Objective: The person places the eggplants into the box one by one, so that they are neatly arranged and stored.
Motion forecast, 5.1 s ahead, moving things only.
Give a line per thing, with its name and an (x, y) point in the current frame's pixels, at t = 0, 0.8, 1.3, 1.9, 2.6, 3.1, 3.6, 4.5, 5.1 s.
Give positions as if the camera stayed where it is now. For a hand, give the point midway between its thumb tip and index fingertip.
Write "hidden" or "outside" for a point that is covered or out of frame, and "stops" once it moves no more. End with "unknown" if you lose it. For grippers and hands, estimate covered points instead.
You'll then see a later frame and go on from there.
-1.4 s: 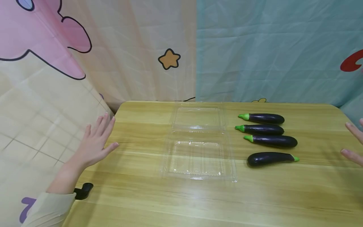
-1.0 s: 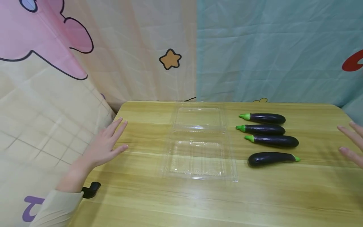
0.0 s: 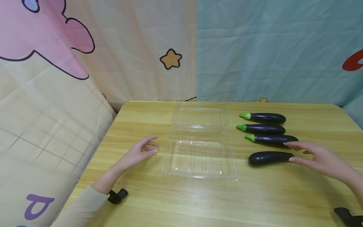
purple eggplant with green stem: (273, 157) (272, 156) (271, 156) (266, 153) (259, 144) (248, 141) (227, 138) (202, 138) (198, 140)
left hand: (155, 145) (164, 145) stops
right hand: (288, 153) (282, 156) (280, 156) (274, 154) (268, 145) (257, 141) (236, 138) (208, 138) (202, 141)

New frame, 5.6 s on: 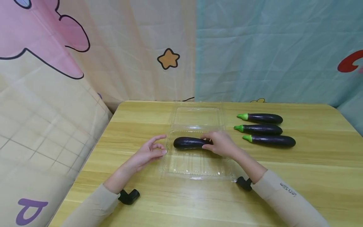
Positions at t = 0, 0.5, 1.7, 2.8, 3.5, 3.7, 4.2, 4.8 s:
right hand: (200, 144) (200, 144) (208, 138) (243, 135) (271, 138) (277, 138) (288, 138) (292, 137)

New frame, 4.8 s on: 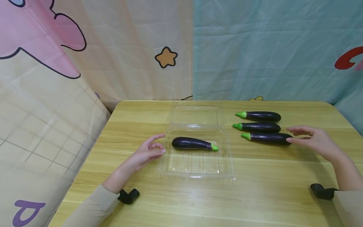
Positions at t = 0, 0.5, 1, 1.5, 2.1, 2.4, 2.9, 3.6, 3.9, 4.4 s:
purple eggplant with green stem: (267, 137) (267, 137) (268, 137) (268, 137) (267, 138) (266, 139) (265, 139) (261, 138) (257, 138) (249, 138)
right hand: (290, 135) (288, 135) (286, 136) (285, 137) (284, 138) (283, 138) (283, 138) (280, 137) (277, 137) (268, 136)

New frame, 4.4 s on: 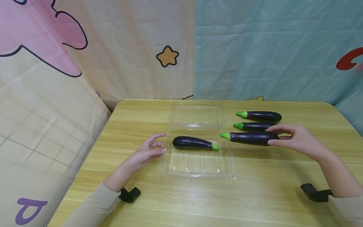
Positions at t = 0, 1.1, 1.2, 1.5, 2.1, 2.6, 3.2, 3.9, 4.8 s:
purple eggplant with green stem: (250, 137) (224, 144) (220, 145) (213, 148) (200, 151) (195, 151) stops
right hand: (268, 136) (242, 142) (238, 143) (230, 146) (214, 148) (207, 149) (205, 149) (205, 152) (210, 143)

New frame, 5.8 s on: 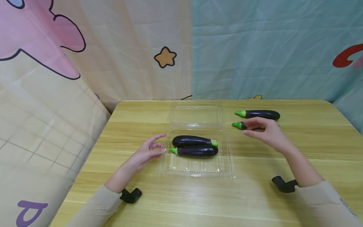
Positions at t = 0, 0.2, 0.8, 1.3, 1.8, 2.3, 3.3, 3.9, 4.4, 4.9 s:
right hand: (244, 128) (251, 128) (270, 125) (275, 124) (275, 122) (273, 122) (270, 124) (269, 126) stops

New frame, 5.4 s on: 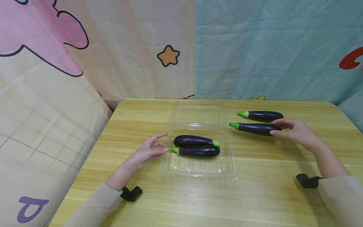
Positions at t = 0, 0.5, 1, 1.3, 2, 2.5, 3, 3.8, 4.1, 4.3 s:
purple eggplant with green stem: (256, 129) (256, 130) (250, 131) (244, 134) (232, 140) (222, 146) (213, 151) (204, 159) (201, 158) (199, 160)
right hand: (271, 128) (272, 129) (268, 130) (262, 132) (248, 137) (237, 142) (227, 147) (214, 155) (211, 157) (210, 158)

